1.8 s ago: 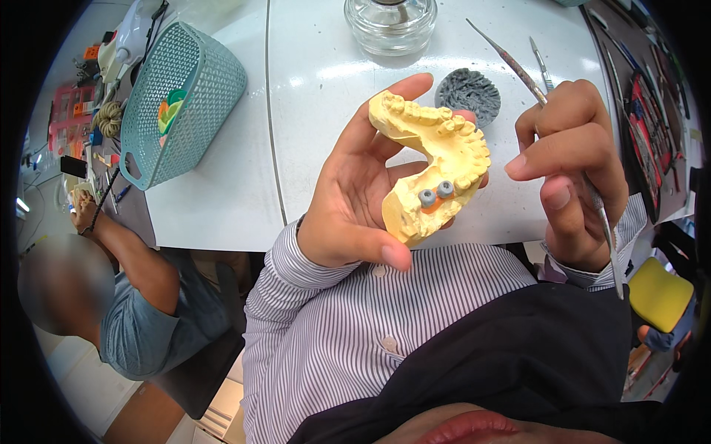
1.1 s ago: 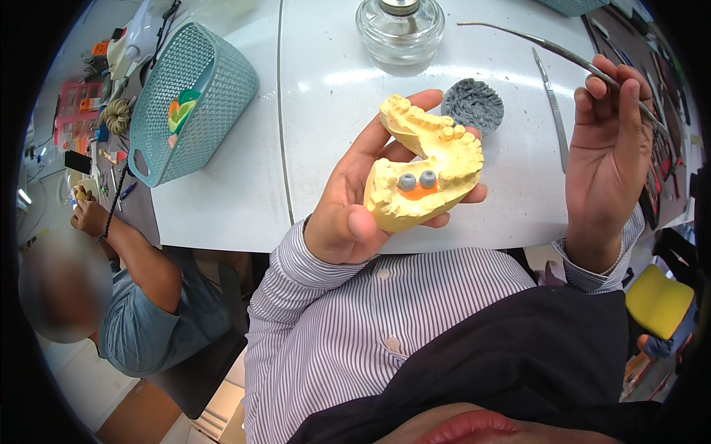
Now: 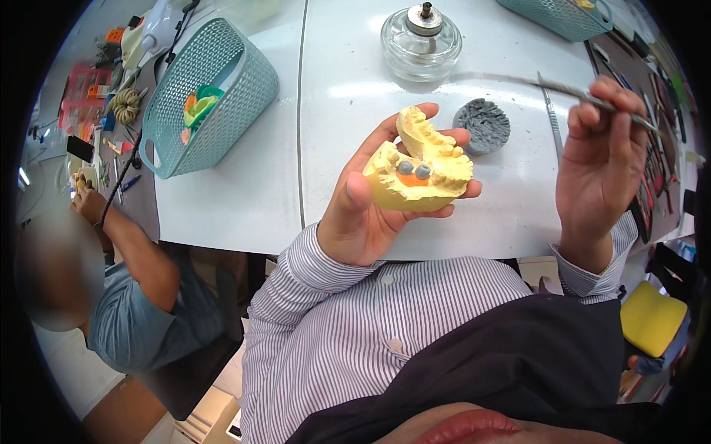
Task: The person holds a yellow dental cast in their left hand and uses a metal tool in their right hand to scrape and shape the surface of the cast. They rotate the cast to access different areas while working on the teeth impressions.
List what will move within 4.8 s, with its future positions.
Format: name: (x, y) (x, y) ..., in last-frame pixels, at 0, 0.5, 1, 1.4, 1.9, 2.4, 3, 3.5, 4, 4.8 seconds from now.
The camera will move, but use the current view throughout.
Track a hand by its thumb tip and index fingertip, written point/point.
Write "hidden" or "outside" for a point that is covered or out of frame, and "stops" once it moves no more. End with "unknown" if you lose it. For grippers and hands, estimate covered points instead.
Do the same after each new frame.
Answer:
yellow dental cast: (422, 164) (424, 163) (425, 163) (424, 164) (424, 164) (425, 163) (436, 148) (427, 156) (447, 217) (542, 226)
double-ended metal wax carver: (578, 93) (548, 179) (540, 180) (539, 179) (540, 179) (556, 172) (533, 105) (527, 115) stops
flat-handled metal scalpel: (553, 122) (553, 122) (553, 122) (553, 122) (553, 122) (553, 122) (553, 122) (553, 122) (606, 146) (685, 204)
left hand: (344, 169)/(423, 107) (353, 188)/(421, 103) (357, 189)/(419, 103) (360, 185)/(414, 105) (359, 185)/(417, 105) (355, 189)/(422, 102) (419, 200)/(404, 94) (415, 208)/(393, 95) (448, 263)/(406, 159) (521, 294)/(515, 149)
right hand: (629, 121)/(613, 86) (599, 205)/(614, 187) (587, 205)/(606, 188) (591, 200)/(608, 185) (590, 199)/(609, 186) (614, 194)/(626, 183) (544, 125)/(534, 111) (569, 140)/(573, 128) (565, 132)/(560, 112) (698, 185)/(676, 150)

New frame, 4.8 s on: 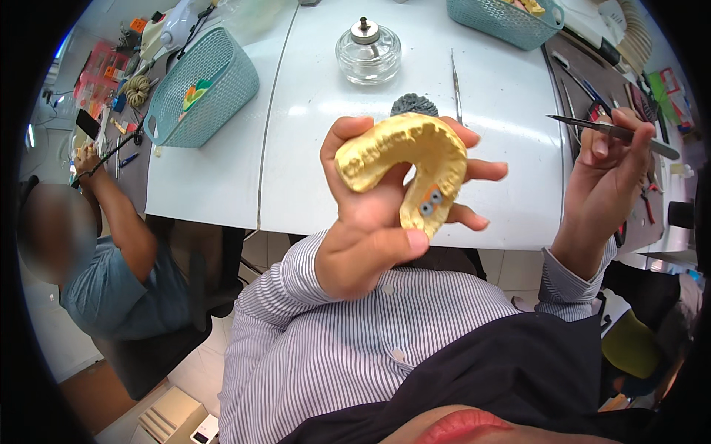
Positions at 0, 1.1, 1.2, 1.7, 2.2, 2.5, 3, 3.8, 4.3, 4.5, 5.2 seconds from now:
yellow dental cast: (420, 158) (405, 131) (405, 131) (403, 136) (404, 128) (408, 128) (417, 133) (417, 136) (414, 140) (414, 137) (404, 131)
flat-handled metal scalpel: (614, 132) (502, 205) (500, 207) (486, 209) (501, 147) (502, 153) (498, 216) (493, 215) (493, 217) (493, 216) (489, 208)
left hand: (423, 241)/(372, 90) (423, 186)/(371, 90) (424, 186)/(371, 91) (422, 183)/(368, 97) (418, 176)/(373, 90) (420, 174)/(379, 89) (425, 188)/(388, 93) (426, 191)/(392, 97) (426, 188)/(402, 102) (427, 185)/(398, 97) (417, 185)/(378, 89)
right hand: (656, 142)/(619, 111) (476, 229)/(495, 196) (469, 225)/(489, 195) (467, 219)/(471, 193) (510, 159)/(504, 158) (501, 167)/(504, 157) (468, 223)/(480, 195) (467, 218)/(476, 191) (464, 215)/(474, 192) (465, 215)/(474, 190) (463, 214)/(470, 183)

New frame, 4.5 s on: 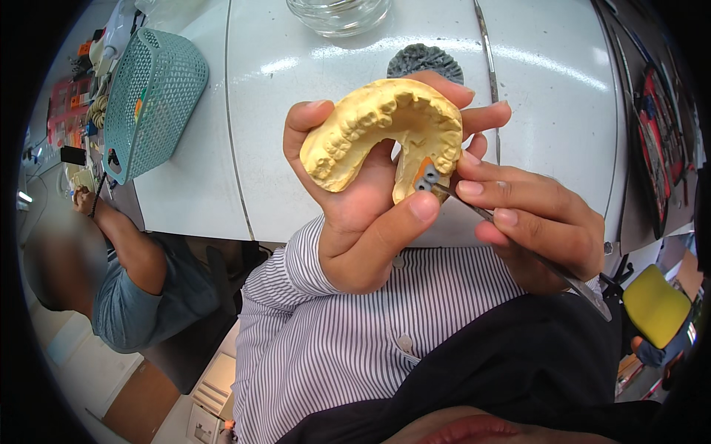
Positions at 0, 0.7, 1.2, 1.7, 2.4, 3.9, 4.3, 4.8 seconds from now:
yellow dental cast: (400, 125) (378, 121) (376, 118) (382, 123) (380, 128) (366, 122) stops
flat-handled metal scalpel: (524, 244) (519, 239) (515, 238) (527, 234) (526, 231) (499, 253) stops
left hand: (426, 203)/(366, 57) (410, 207)/(321, 55) (406, 207)/(338, 51) (416, 214)/(321, 57) (404, 212)/(328, 57) (383, 198)/(373, 59) (384, 202)/(382, 60) (381, 187)/(371, 58)
right hand: (484, 244)/(501, 216) (480, 249)/(496, 208) (481, 249)/(494, 211) (489, 250)/(504, 209) (484, 240)/(499, 204) (470, 264)/(498, 233) unknown

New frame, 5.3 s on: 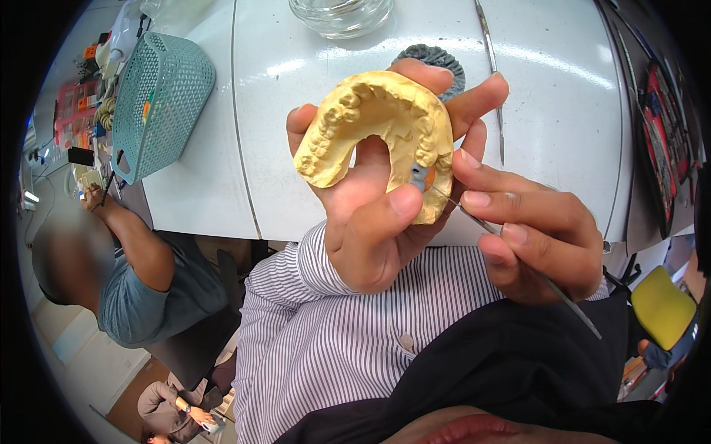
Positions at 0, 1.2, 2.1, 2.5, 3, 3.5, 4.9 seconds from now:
yellow dental cast: (388, 124) (445, 136) (442, 152) (439, 149) stops
flat-handled metal scalpel: (519, 253) (626, 168) (496, 303) (489, 294) (485, 297) (490, 308) hidden
left hand: (401, 191)/(397, 59) (398, 234)/(406, 49) (327, 268)/(427, 67) (346, 282)/(409, 64) (361, 290)/(388, 59) (356, 300)/(390, 58) (366, 315)/(390, 57)
right hand: (492, 257)/(515, 225) (645, 171)/(631, 154) (454, 305)/(502, 289) (459, 287)/(492, 284) (454, 270)/(482, 284) (427, 283)/(449, 289) unknown

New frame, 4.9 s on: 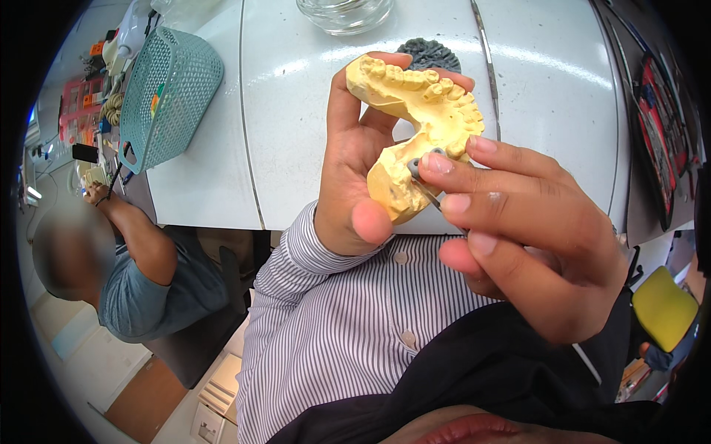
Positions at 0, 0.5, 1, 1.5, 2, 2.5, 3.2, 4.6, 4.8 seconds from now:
yellow dental cast: (431, 124) (431, 131) (430, 135) (422, 129) (423, 126) (423, 126) (425, 128) (417, 126) (411, 129)
flat-handled metal scalpel: hidden (588, 219) (623, 166) (580, 184) (518, 238) (513, 237) (512, 246) (522, 268) (536, 264)
left hand: (368, 276)/(390, 50) (311, 253)/(382, 53) (263, 220)/(389, 52) (321, 222)/(387, 53) (341, 240)/(385, 56) (339, 249)/(394, 56) (337, 268)/(386, 53) (392, 272)/(344, 49) (387, 242)/(338, 48)

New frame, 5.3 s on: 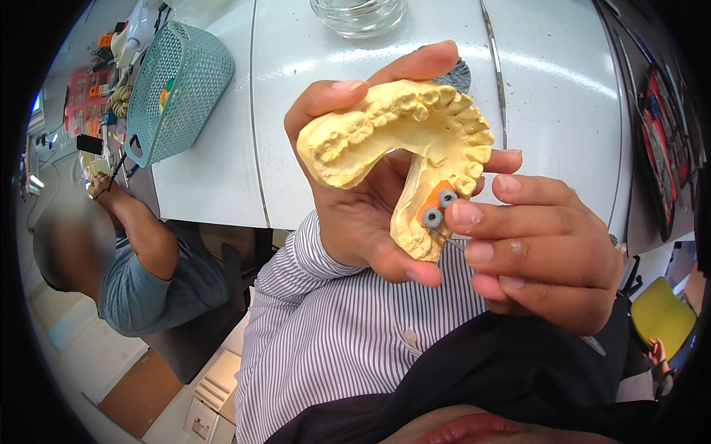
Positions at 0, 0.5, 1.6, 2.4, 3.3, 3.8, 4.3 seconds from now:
yellow dental cast: (422, 142) (420, 141) (449, 166) (467, 166) (450, 161) (415, 123) (408, 118)
flat-handled metal scalpel: (522, 286) (526, 283) (582, 201) (567, 242) (551, 238) (534, 228) (519, 220)
left hand: (408, 291)/(331, 61) (403, 205)/(336, 57) (341, 154)/(478, 109) (389, 147)/(492, 122) (385, 169)/(471, 108) (372, 129)/(431, 49) (394, 145)/(386, 40)
right hand: (472, 284)/(516, 277) (472, 278)/(513, 264) (566, 238)/(591, 198) (518, 240)/(539, 222) (515, 231)/(538, 220) (501, 223)/(529, 206) (481, 206)/(492, 200)

